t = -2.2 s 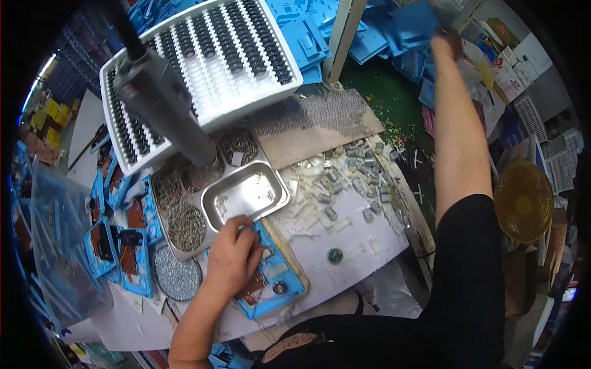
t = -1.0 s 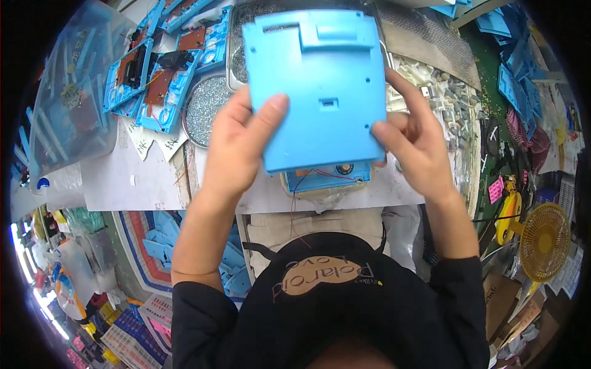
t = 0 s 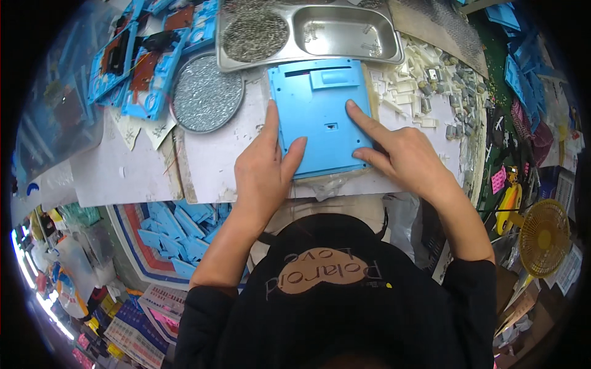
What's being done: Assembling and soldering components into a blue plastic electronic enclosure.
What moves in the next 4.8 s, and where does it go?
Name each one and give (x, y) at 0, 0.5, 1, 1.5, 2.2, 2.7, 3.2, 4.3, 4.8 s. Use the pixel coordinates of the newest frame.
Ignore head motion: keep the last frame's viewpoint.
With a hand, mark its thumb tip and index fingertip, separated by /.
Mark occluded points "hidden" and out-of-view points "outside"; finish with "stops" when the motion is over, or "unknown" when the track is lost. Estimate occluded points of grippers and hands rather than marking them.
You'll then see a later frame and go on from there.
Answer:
left hand: (302, 142)/(270, 105) (212, 114)/(207, 107) (201, 112)/(198, 111) (263, 97)/(260, 97) (267, 95)/(255, 108) (284, 87)/(268, 97) (287, 84)/(264, 96) (337, 150)/(350, 137) (315, 133)/(321, 118)
right hand: (359, 155)/(351, 108) (369, 132)/(352, 104) (227, 82)/(226, 80) (239, 53)/(241, 47) (360, 61)/(365, 56) (372, 66)/(374, 62) (379, 111)/(375, 98) (391, 130)/(388, 112) (414, 119)/(415, 102)

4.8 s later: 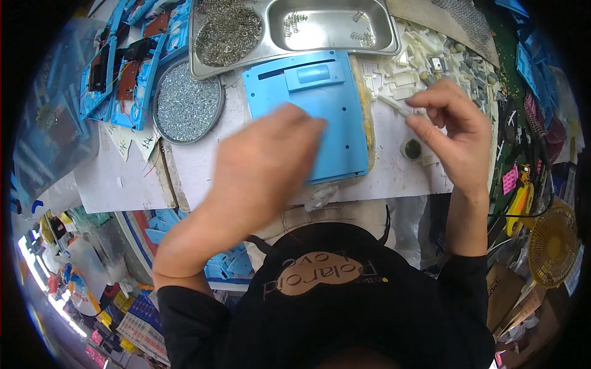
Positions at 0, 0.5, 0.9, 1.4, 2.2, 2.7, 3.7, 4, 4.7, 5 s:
gray electric screwdriver: hidden hidden (516, 189) (519, 225) (466, 257) (453, 246) outside (506, 163) outside outside
left hand: (296, 140)/(301, 124) (186, 111)/(181, 113) (310, 162)/(307, 155) (332, 177)/(331, 169) (314, 155)/(298, 157) (315, 153)/(301, 154) (315, 158)/(303, 158) (307, 155)/(306, 146) (195, 113)/(181, 101) (186, 105)/(182, 112)

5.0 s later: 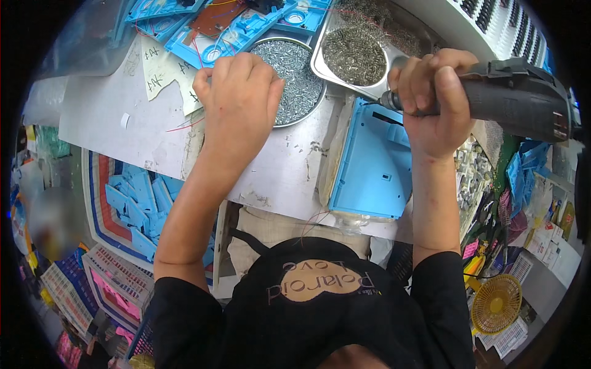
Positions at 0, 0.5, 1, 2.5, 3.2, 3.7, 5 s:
blue plastic enclosure cover: (374, 159) (374, 159) (374, 159) (374, 159) (374, 159) (374, 159) (388, 176)
gray electric screwdriver: (485, 98) (500, 115) (508, 169) (476, 274) (474, 306) (402, 335) (515, 263)
left hand: (278, 83)/(269, 87) (315, 127)/(307, 125) (336, 146)/(342, 140) (330, 200)/(323, 192) (338, 217)/(343, 203) (335, 228)/(352, 148) (388, 140)/(400, 118)
right hand: (450, 76)/(433, 67) (437, 80)/(437, 83) (488, 155)/(459, 120) (466, 279)/(449, 225) (467, 323)/(457, 273) (340, 255)/(361, 232) (487, 230)/(487, 218)

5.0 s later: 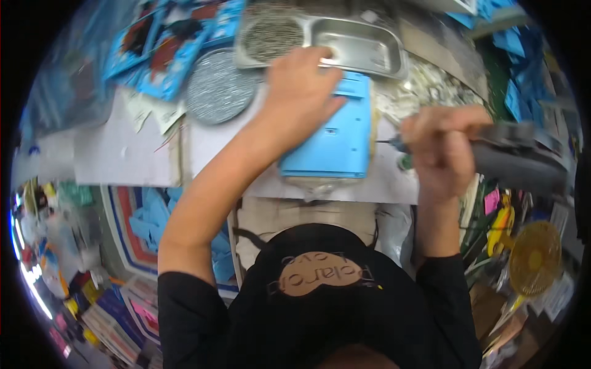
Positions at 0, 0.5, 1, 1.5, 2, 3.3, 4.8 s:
blue plastic enclosure cover: (331, 127) (147, 230) (124, 232) hidden hidden hidden hidden
blue enclosure base with circuit board: (132, 46) (132, 46) (135, 42) (145, 20) (328, 136) (329, 123) (329, 120)
gray electric screwdriver: (494, 155) (534, 118) (504, 71) outside stops
left hand: (336, 99)/(337, 74) (153, 242)/(159, 246) (149, 74)/(138, 67) (165, 47)/(147, 49) (287, 176)/(289, 140) (315, 164)/(322, 149) (321, 163)/(327, 154)
right hand: (452, 140)/(444, 125) (518, 102)/(508, 81) (467, 92)/(467, 36) (266, 150)/(264, 89) (370, 129)/(353, 124) (359, 117)/(360, 111) (359, 117)/(358, 104)

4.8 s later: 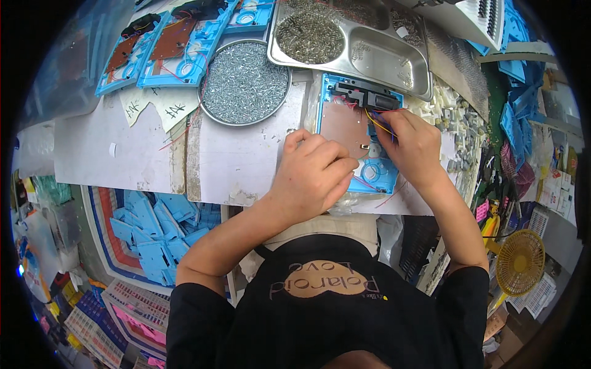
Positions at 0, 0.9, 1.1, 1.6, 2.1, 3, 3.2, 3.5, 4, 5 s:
left hand: (344, 177)/(352, 168) (341, 177)/(352, 169) (342, 178)/(353, 168) (343, 226)/(360, 218) (305, 229)/(303, 224) (306, 198)/(314, 185) (306, 195)/(312, 186) (305, 196)/(310, 186) (302, 196)/(308, 185) (304, 201)/(311, 186)
right hand: (380, 130)/(384, 118) (394, 148)/(383, 137) (404, 175)/(412, 136) (388, 211)/(392, 177) (324, 198)/(329, 171) (372, 150)/(374, 131) (380, 153)/(376, 132) (456, 113)/(456, 105) outside (422, 148)/(425, 136)

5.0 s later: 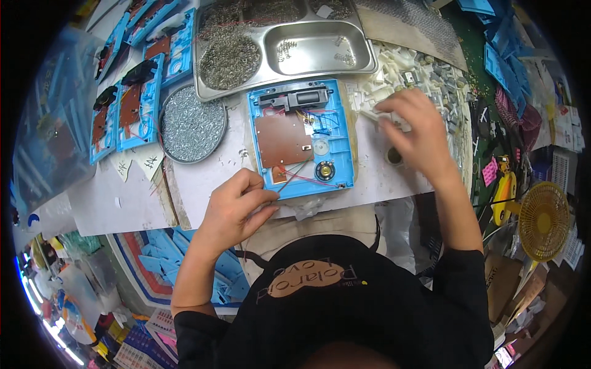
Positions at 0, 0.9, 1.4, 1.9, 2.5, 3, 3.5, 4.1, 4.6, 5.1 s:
white plastic lever: hidden (422, 102) (389, 103) (388, 73) (351, 159) (401, 200) (359, 149) (334, 145) (332, 145) (323, 145)
left hand: (272, 210)/(272, 196) (323, 45)/(315, 38) (287, 48)/(284, 46) (305, 19)/(307, 25) (323, 162)/(320, 133) (333, 144)/(334, 138) (307, 140)/(302, 134) (306, 142)/(302, 139) stops
right hand: (384, 124)/(382, 111) (422, 114)/(417, 88) (385, 114)/(382, 93) (384, 81)/(371, 66) (350, 175)/(341, 149) (403, 213)/(388, 188) (372, 160)/(372, 142) (356, 152)/(350, 137) (349, 152)/(345, 137) (338, 156)/(332, 139)

